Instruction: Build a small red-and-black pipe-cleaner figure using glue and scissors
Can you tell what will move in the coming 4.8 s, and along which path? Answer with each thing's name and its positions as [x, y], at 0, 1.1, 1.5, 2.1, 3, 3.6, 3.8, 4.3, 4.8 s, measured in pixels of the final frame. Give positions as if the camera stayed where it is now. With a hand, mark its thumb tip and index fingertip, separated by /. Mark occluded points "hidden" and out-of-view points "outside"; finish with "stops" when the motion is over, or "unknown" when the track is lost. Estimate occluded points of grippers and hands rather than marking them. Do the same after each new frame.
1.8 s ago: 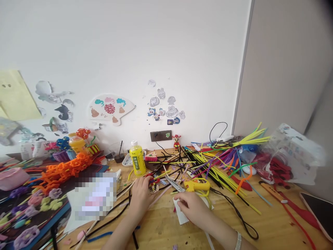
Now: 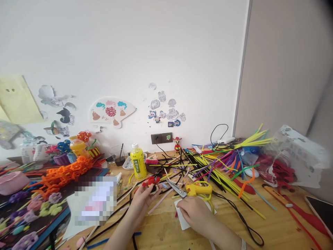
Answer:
red-and-black pipe-cleaner figure: [151, 183] [166, 205] [169, 207] [154, 194] [146, 220] stops
yellow hot glue gun: [198, 189] [198, 189] [198, 189] [192, 189] [202, 177] [209, 174] [209, 174] [206, 174] [206, 175]
left hand: [154, 185]/[155, 181] [162, 214]/[159, 206] [164, 216]/[168, 202] [154, 201]/[157, 188] [162, 204]/[163, 203] [161, 198]/[162, 202] [158, 195]/[159, 199] [157, 206]/[155, 210] [157, 207]/[157, 211]
right hand: [183, 208]/[180, 215] [176, 207]/[172, 209] [175, 204]/[172, 202] [200, 195]/[193, 185] [203, 182]/[202, 177] [202, 176]/[204, 175] [202, 175]/[204, 175] stops

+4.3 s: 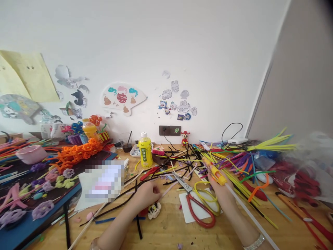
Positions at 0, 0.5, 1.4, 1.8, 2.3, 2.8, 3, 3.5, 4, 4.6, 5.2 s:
red-and-black pipe-cleaner figure: [154, 210] [154, 210] [154, 210] [154, 210] [154, 210] [156, 205] [159, 203] [159, 197] [155, 197] [153, 197] [148, 195]
yellow hot glue gun: [215, 172] [215, 173] [215, 173] [215, 173] [214, 174] [215, 174] [215, 174] [214, 174] [213, 175] [212, 175] [208, 185]
pale pink pipe cleaner: [171, 187] [171, 187] [171, 183] [165, 177] [143, 153] [166, 182] stops
left hand: [161, 194]/[159, 198] [161, 196]/[161, 199] [168, 182]/[167, 188] [159, 174]/[160, 179] [129, 161]/[136, 165] [159, 210]/[164, 199] [158, 210]/[167, 199] [155, 202]/[163, 201] [148, 198]/[156, 201] [153, 188]/[158, 193] [165, 190]/[166, 189]
right hand: [209, 174]/[211, 174] [209, 174]/[211, 174] [208, 174]/[210, 174] [208, 174]/[210, 175] [208, 175]/[210, 175] [208, 175]/[210, 175] [208, 175]/[210, 176] [208, 175]/[209, 175] [206, 176]/[208, 175] [215, 181]/[213, 175] [216, 191]/[211, 183]

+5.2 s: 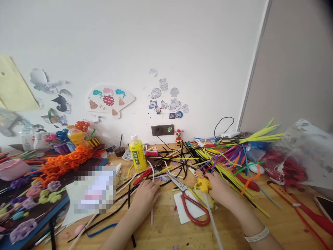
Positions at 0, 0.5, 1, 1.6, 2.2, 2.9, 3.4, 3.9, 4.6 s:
red-and-black pipe-cleaner figure: [139, 202] [136, 200] [136, 200] [143, 199] [161, 206] [164, 205] [166, 205] [165, 202] [164, 195]
scissors with red and yellow handles: [189, 197] [189, 197] [184, 199] [198, 215] stops
yellow hot glue gun: [203, 183] [210, 188] stops
short black pipe cleaner: hidden hidden hidden [178, 195] [181, 193] [178, 203] [176, 211] [178, 216] [178, 188]
white paper square: [188, 207] [188, 207] [184, 213] [203, 228] stops
left hand: [159, 193]/[161, 192] [159, 185]/[159, 188] [164, 194]/[168, 196] [146, 187]/[141, 192] [164, 207]/[167, 204] [170, 198]/[169, 197] [169, 199]/[168, 197] [170, 194]/[168, 194] [169, 192]/[168, 187]
right hand: [211, 188]/[206, 180] [199, 185]/[192, 180] [176, 207]/[170, 186] [183, 179]/[182, 185] [183, 180]/[182, 183] [165, 222]/[161, 233] outside outside [182, 192]/[179, 194]

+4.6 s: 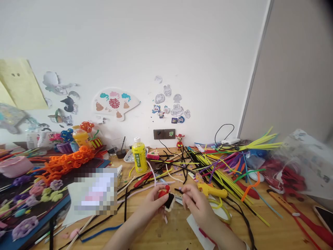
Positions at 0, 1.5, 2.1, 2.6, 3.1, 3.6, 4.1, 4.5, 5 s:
red-and-black pipe-cleaner figure: [166, 197] [170, 200] [171, 198] [172, 201] [174, 207] [174, 206] [174, 204] [174, 201] [168, 194]
short black pipe cleaner: [179, 191] [184, 197] [187, 197] [186, 200] [190, 210] [190, 205] [189, 202] [186, 202] [181, 203]
left hand: [170, 195]/[169, 190] [178, 212]/[176, 190] [176, 213]/[174, 187] [174, 218]/[172, 189] [175, 226]/[171, 199] [175, 223]/[174, 196] [174, 218]/[174, 192] [174, 215]/[176, 188] [173, 205]/[169, 185]
right hand: [183, 195]/[180, 198] [180, 199]/[181, 200] [181, 199]/[184, 199] [180, 205]/[179, 202] [186, 213]/[187, 212] [184, 210]/[186, 207] [183, 204]/[183, 205] [186, 200]/[189, 208] [188, 195]/[189, 203]

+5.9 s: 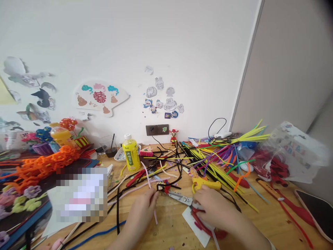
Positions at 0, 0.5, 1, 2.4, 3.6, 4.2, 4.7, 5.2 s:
red-and-black pipe-cleaner figure: [164, 187] [164, 187] [164, 187] [164, 187] [164, 187] [172, 178] [173, 172] [169, 182]
scissors with red and yellow handles: [196, 207] [195, 205] [193, 200] [193, 206] [199, 195] [198, 203] stops
yellow hot glue gun: [204, 184] [204, 184] [204, 184] [204, 184] [204, 184] [202, 177] [212, 167] [205, 180]
short black pipe cleaner: [158, 189] [160, 189] [155, 182] [166, 195] [175, 195] stops
small black pipe-cleaner snippet: hidden hidden hidden hidden [162, 189] hidden hidden [154, 178]
left hand: [157, 192]/[156, 203] [157, 194]/[158, 204] [155, 188]/[155, 197] [172, 200]/[171, 210] [162, 190]/[161, 201] [165, 186]/[167, 183] [167, 175]/[170, 172] [166, 180]/[157, 183]
right hand: [202, 205]/[197, 205] [213, 214]/[200, 200] [208, 209]/[194, 187] [193, 226]/[193, 200] [202, 198]/[200, 186] [212, 177]/[203, 173] [205, 170]/[206, 169] unknown

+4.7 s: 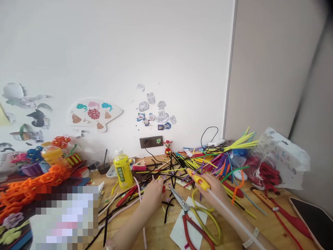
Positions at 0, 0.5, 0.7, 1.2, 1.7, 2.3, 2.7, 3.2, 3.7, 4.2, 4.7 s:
red-and-black pipe-cleaner figure: [163, 188] [158, 201] [159, 204] [170, 211] [173, 217] [158, 204] stops
yellow hot glue gun: [199, 181] [193, 198] [190, 207] [187, 202] [187, 199] [192, 212] [190, 214] [190, 214] [190, 213] [192, 210] [193, 208]
small black pipe-cleaner snippet: hidden [144, 196] [146, 197] [159, 203] [162, 204] [146, 197] stops
left hand: [160, 191]/[163, 188] [157, 198]/[148, 201] [159, 202]/[151, 203] [174, 212]/[165, 211] [177, 220]/[170, 209] [160, 201]/[150, 205] stops

